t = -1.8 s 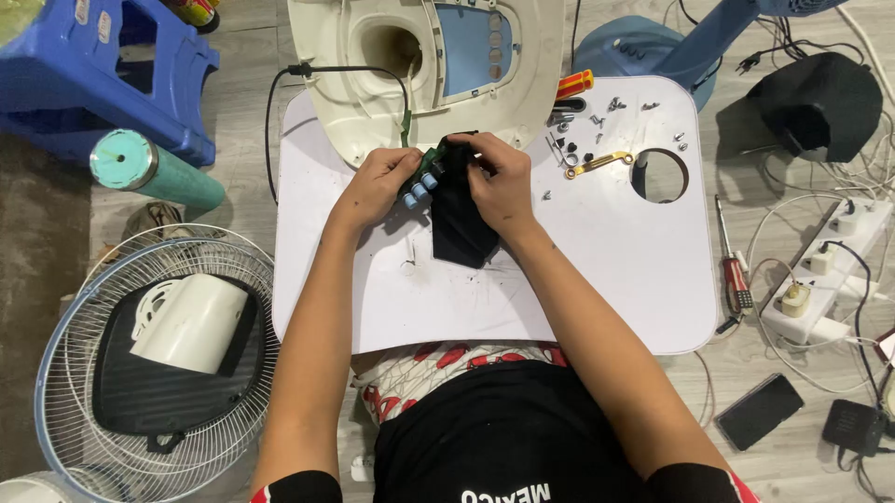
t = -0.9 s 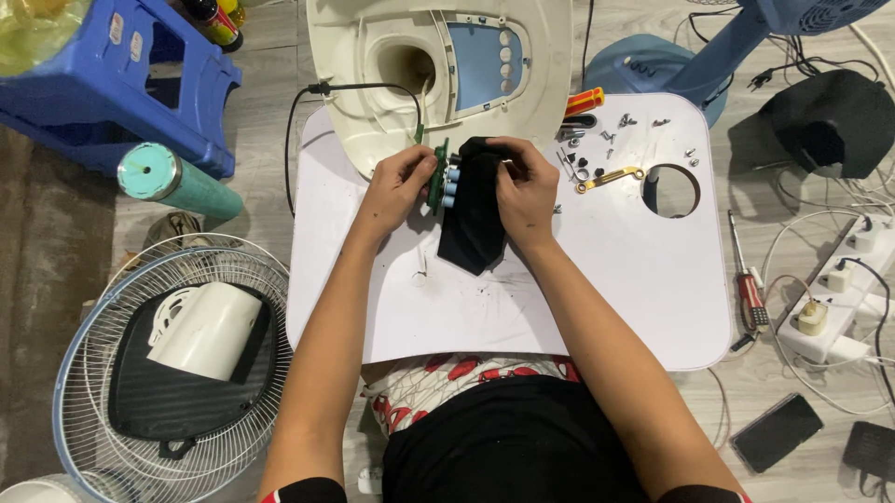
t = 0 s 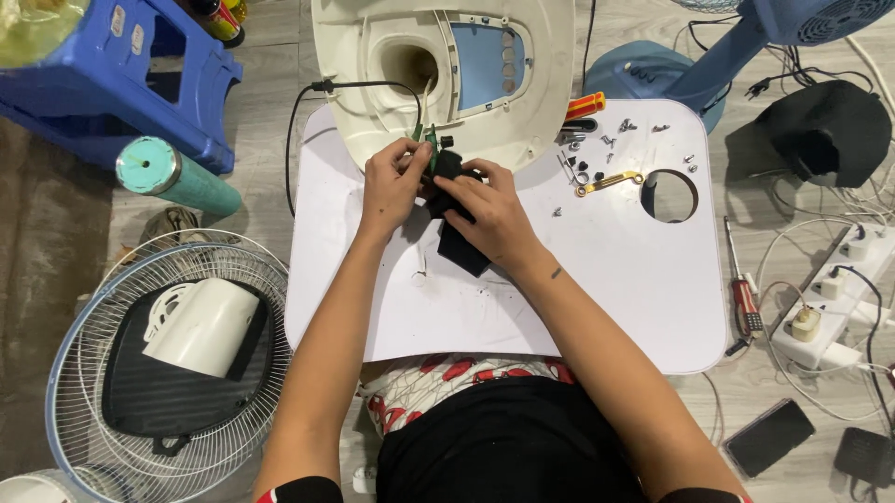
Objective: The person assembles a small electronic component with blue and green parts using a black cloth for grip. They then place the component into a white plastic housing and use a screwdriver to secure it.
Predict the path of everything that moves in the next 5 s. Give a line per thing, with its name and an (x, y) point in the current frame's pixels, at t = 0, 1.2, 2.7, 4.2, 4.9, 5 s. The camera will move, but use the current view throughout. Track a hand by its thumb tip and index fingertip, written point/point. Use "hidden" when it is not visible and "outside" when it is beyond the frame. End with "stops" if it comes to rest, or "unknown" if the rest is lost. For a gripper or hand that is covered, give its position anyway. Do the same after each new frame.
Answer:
left hand: (429, 146)/(431, 160) (443, 169)/(428, 151) (436, 185)/(447, 159) (442, 185)/(454, 164) (456, 191)/(446, 150) (448, 172)/(441, 156)
right hand: (443, 207)/(432, 176) (458, 191)/(444, 162) (463, 190)/(461, 140) (460, 195)/(447, 143) (481, 168)/(470, 170) (488, 166)/(476, 169)

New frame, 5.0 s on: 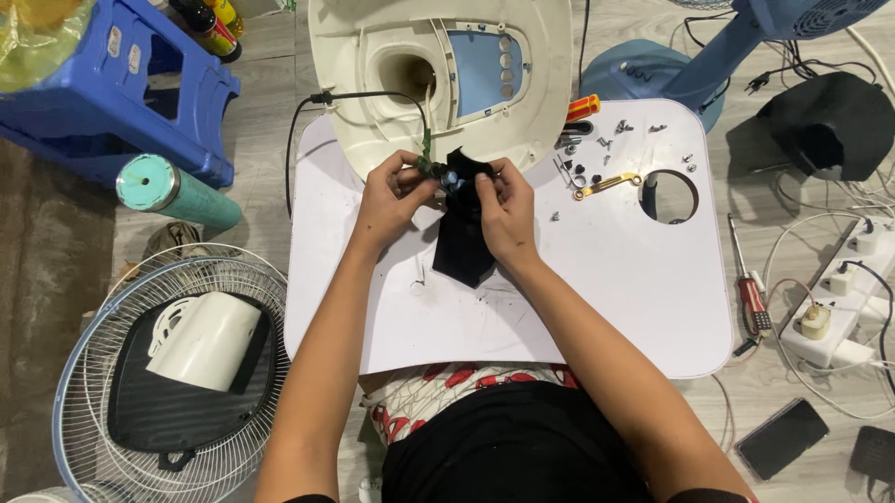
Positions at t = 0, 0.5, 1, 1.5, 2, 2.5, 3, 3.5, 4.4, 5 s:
green circuit board with blue buttons: (438, 175) (438, 178) (422, 186) (425, 185) (428, 185) (423, 183) (427, 183) (435, 179) (442, 177) (446, 180)
black cloth: (463, 224) (463, 223) (469, 226) (460, 234) (458, 236) (454, 242) (457, 236) (463, 231) (464, 228) (463, 235)
left hand: (441, 182)/(434, 166) (444, 191)/(429, 171) (416, 177)/(427, 166) (418, 181)/(436, 166) (423, 182)/(434, 167) (423, 175)/(433, 159) (422, 179)/(436, 167) (435, 184)/(431, 158) (451, 194)/(442, 171) (452, 202)/(446, 173)
right hand: (480, 176)/(469, 179) (480, 173)/(479, 176) (491, 166)/(500, 169) (458, 192)/(446, 169) (457, 193)/(441, 172) (441, 210)/(427, 193) (463, 191)/(447, 170) (476, 176)/(465, 154) (481, 172)/(458, 159) (461, 184)/(460, 167)

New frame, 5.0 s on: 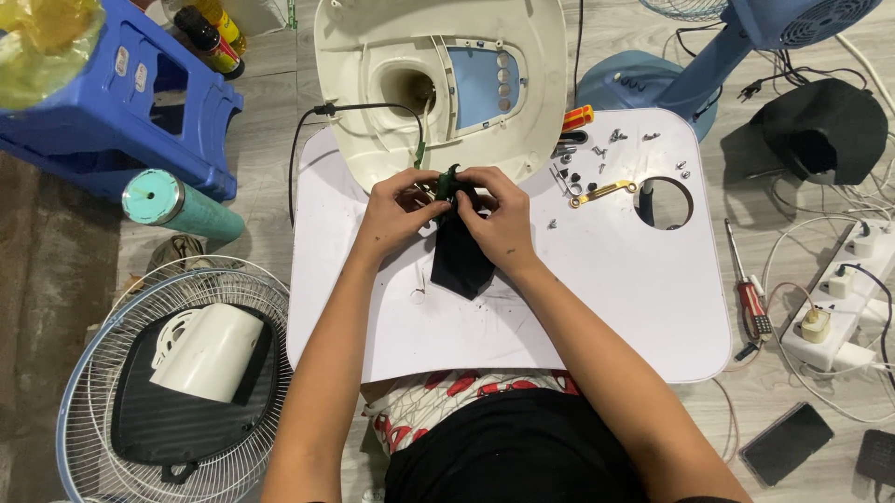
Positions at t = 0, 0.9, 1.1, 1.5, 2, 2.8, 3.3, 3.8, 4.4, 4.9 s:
green circuit board with blue buttons: (443, 187) (441, 185) (441, 185) (437, 187) (436, 183) (435, 182) (438, 183) (433, 177) (425, 169) (432, 180)
left hand: (449, 209)/(443, 180) (445, 200)/(436, 175) (444, 200)/(437, 174) (439, 191)/(431, 166) (441, 189)/(427, 166) (444, 194)/(432, 170) (444, 197)/(437, 175) (435, 186)/(428, 166) (429, 175)/(419, 160) (439, 186)/(425, 164)
right hand: (457, 190)/(456, 174) (451, 197)/(457, 163) (451, 201)/(456, 160) (469, 183)/(471, 159) (444, 202)/(453, 170) (454, 192)/(452, 180) (449, 196)/(466, 186) (457, 196)/(469, 176) (447, 202)/(455, 179) (470, 181)/(471, 171)

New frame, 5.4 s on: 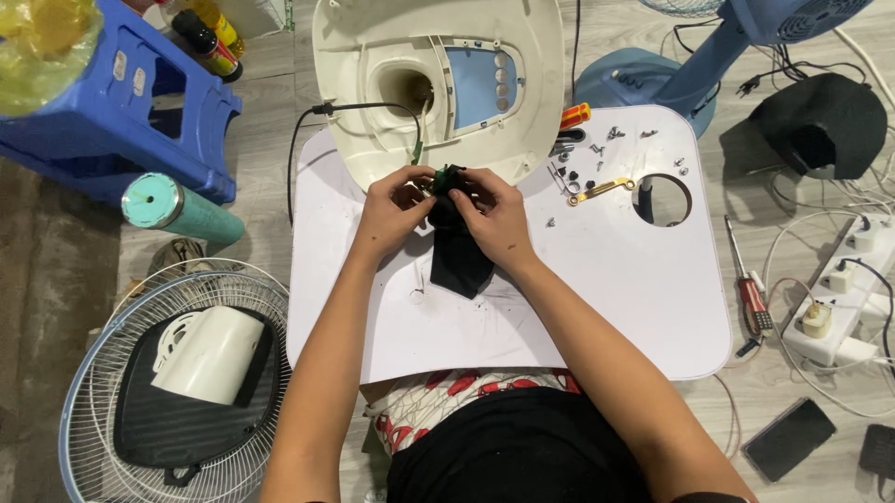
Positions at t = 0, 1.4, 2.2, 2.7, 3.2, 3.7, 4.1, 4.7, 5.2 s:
black cloth: (459, 239) (460, 234) (459, 247) (460, 251) (462, 253) (466, 259) (467, 253) (462, 234) (460, 252)
right hand: (452, 190)/(455, 173) (471, 181)/(472, 166) (458, 188)/(456, 179) (456, 198)/(462, 190) (457, 196)/(462, 191) (466, 198)/(459, 181) (489, 211)/(467, 154) (457, 187)/(465, 179) (452, 196)/(452, 190)

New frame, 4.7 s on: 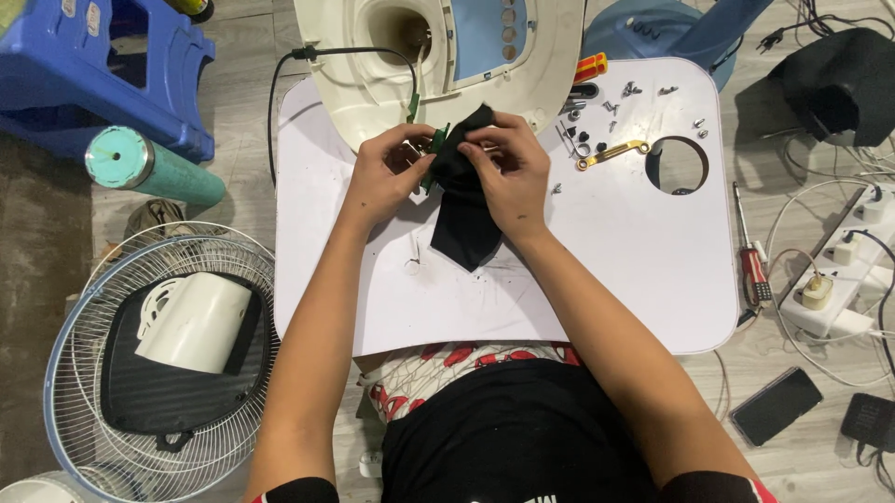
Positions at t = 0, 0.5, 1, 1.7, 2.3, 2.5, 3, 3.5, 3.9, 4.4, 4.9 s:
black cloth: (464, 196) (461, 215) (462, 218) (459, 217) (459, 219) (458, 217) (457, 214) stops
left hand: (438, 158)/(438, 135) (441, 159)/(439, 136) (435, 147)/(439, 124) (405, 135)/(409, 119) (439, 164)/(439, 145) (441, 161)/(436, 144) (439, 158)/(436, 141) (438, 156)/(435, 140) (439, 160)/(434, 143) (439, 157)/(435, 141) (436, 154)/(431, 136)
right hand: (460, 142)/(468, 134) (453, 152)/(453, 146) (448, 161)/(453, 148) (446, 161)/(449, 154) (455, 156)/(454, 167) (445, 166)/(450, 160) (442, 169)/(448, 156) (446, 163)/(448, 158) (448, 160)/(447, 158) (437, 182)/(451, 167) (443, 176)/(449, 169)

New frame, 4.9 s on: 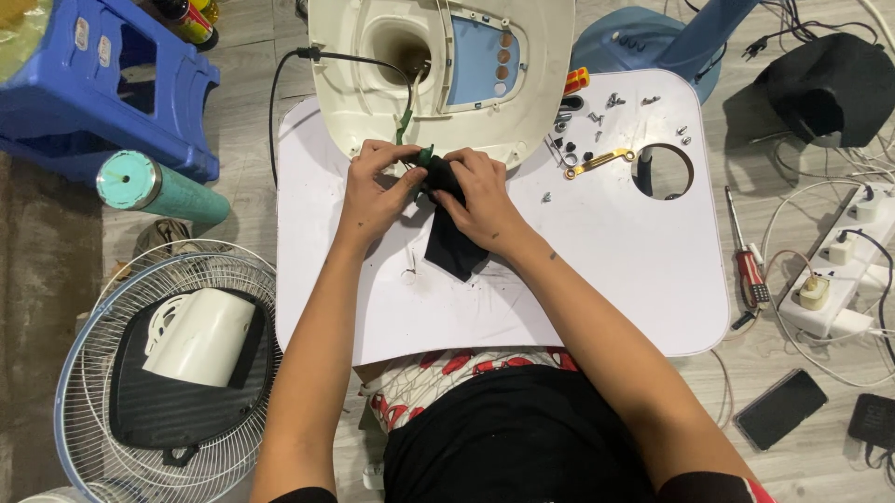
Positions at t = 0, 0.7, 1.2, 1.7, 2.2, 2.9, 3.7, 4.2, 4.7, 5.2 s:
green circuit board with blue buttons: (422, 168) (417, 162) (418, 164) (416, 163) (403, 153) (401, 147) (410, 148) (414, 151) (413, 155) (416, 162)
left hand: (429, 170)/(423, 153) (418, 155)/(413, 142) (422, 157)/(415, 142) (422, 158)/(414, 141) (388, 143)/(395, 140) (388, 136)/(391, 137) (409, 143)/(397, 142) (418, 153)/(400, 151) (399, 145)/(407, 144) (404, 149)/(409, 143)
right hand: (436, 191)/(442, 184) (430, 195)/(434, 189) (428, 193)/(433, 190) (426, 196)/(435, 186) (449, 166)/(441, 163) (441, 187)/(430, 171) (439, 188)/(429, 163) (448, 181)/(437, 160) (473, 163)/(454, 156) (458, 185)/(428, 164)

